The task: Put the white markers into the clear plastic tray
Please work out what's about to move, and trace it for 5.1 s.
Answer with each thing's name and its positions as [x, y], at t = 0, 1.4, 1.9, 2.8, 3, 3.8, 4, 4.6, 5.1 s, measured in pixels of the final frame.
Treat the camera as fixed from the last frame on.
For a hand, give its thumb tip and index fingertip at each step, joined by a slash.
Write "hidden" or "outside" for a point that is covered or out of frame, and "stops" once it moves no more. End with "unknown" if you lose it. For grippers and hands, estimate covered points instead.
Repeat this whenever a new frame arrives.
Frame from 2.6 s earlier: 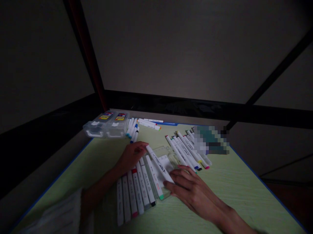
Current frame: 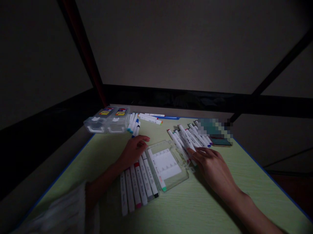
left hand: [146, 145]/[150, 142] [146, 146]/[150, 144] [146, 146]/[150, 144] [146, 146]/[150, 145] [147, 146]/[150, 146] [147, 146]/[150, 147] [147, 146]/[150, 147] [141, 144]/[146, 141] [144, 144]/[142, 139]
right hand: [198, 158]/[187, 148] [197, 158]/[187, 151] [196, 158]/[188, 152] [191, 166]/[176, 161] [190, 169]/[173, 164] [187, 170]/[174, 166] stops

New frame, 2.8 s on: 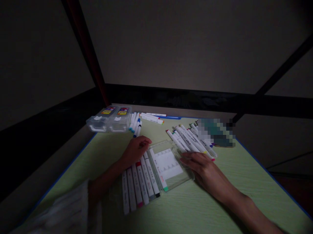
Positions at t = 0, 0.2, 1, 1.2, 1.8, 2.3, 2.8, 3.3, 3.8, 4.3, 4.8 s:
white marker with black band: [139, 131] [139, 131] [139, 131] [139, 131] [139, 131] [139, 131] [140, 131] [142, 132] [145, 133] [147, 134] [148, 135]
left hand: [148, 146]/[151, 145] [148, 146]/[152, 146] [149, 146]/[152, 146] [149, 146]/[152, 146] [143, 144]/[147, 140] [146, 144]/[143, 139] [147, 145]/[144, 140] [148, 145]/[145, 142] [149, 145]/[146, 143] stops
right hand: [193, 166]/[178, 161] [192, 169]/[174, 164] [189, 170]/[176, 166] stops

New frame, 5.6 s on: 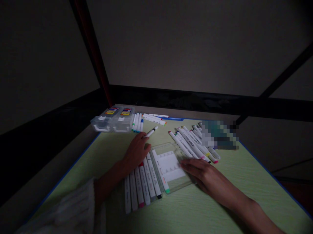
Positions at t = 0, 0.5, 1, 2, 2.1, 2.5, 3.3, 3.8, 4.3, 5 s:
white marker with black band: [149, 135] [148, 135] [147, 136] [152, 138] [153, 138] [155, 137] [160, 141] [166, 145] [170, 149] [172, 152]
left hand: [149, 144]/[151, 141] [145, 143]/[151, 138] [145, 142]/[148, 139] [147, 140]/[148, 141] [147, 141]/[148, 141] [149, 140]/[149, 142] [153, 142]/[155, 143] [157, 148]/[158, 145] [159, 153]/[160, 148] [160, 155]/[162, 150]
right hand: [192, 173]/[177, 166] [191, 173]/[176, 166] [192, 174]/[177, 166] [191, 174]/[176, 166] [192, 174]/[176, 167] [191, 174]/[176, 167] [190, 174]/[177, 168] [190, 174]/[177, 167] [189, 173]/[178, 157] [188, 173]/[177, 156]

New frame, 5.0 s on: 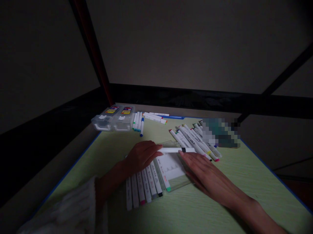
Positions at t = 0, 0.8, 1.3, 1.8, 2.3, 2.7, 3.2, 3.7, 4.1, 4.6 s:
white marker with black band: [173, 150] [175, 151] [176, 154] [178, 157] [180, 159] [181, 160] [181, 166] [187, 169] [186, 174] [187, 178]
left hand: [161, 154]/[163, 148] [164, 158]/[164, 152] [167, 163]/[167, 157] [169, 168]/[169, 161] [172, 176]/[171, 165] [175, 182]/[173, 169] [168, 169]/[172, 165] [165, 160]/[178, 154] stops
right hand: [189, 171]/[178, 154] [190, 169]/[180, 152] [188, 172]/[178, 155] [187, 174]/[178, 157] [186, 175]/[175, 159] [186, 174]/[174, 157] [187, 179]/[173, 170] [191, 181]/[179, 175] [190, 184]/[180, 181] [192, 185]/[182, 182]

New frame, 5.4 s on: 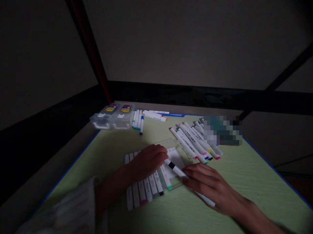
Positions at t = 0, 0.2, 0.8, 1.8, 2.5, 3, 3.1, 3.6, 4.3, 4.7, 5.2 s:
white marker with black band: [188, 180] [188, 180] [190, 181] [190, 175] [188, 171] [184, 173] [182, 173] [179, 171] [177, 168] [173, 166] [171, 166]
left hand: [165, 158]/[168, 161] [166, 159]/[166, 162] [166, 160]/[167, 161] [170, 166]/[168, 162] [168, 157]/[169, 150] [164, 155]/[169, 148] [164, 154]/[169, 148] [163, 153]/[169, 146] [160, 150]/[166, 144] [158, 146]/[161, 144] [158, 145]/[161, 145]
right hand: [195, 187]/[182, 183] [196, 186]/[182, 181] [192, 185]/[183, 179] [195, 180]/[190, 172] [194, 180]/[188, 173] [194, 200]/[181, 178] [194, 203]/[179, 178] [191, 199]/[177, 178] [187, 196]/[177, 177] [183, 192]/[176, 175] [179, 194]/[173, 176]

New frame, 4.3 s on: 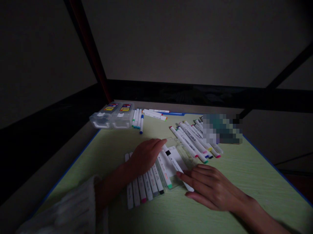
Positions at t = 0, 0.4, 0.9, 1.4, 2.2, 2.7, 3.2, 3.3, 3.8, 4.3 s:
white marker with black band: [177, 167] [174, 165] [171, 165] [169, 165] stops
left hand: [160, 149]/[167, 142] [158, 145]/[162, 143] [158, 143]/[161, 144] [158, 144]/[161, 144] [158, 145]/[162, 145] [158, 145]/[161, 146] [158, 145]/[161, 144] [158, 145]/[160, 144] [158, 145]/[159, 147] [158, 146]/[159, 147]
right hand: [187, 195]/[177, 176] [184, 191]/[176, 173] [179, 192]/[173, 175] [177, 193]/[171, 177] [174, 194]/[169, 177] [174, 194]/[168, 177] [177, 191]/[171, 180] stops

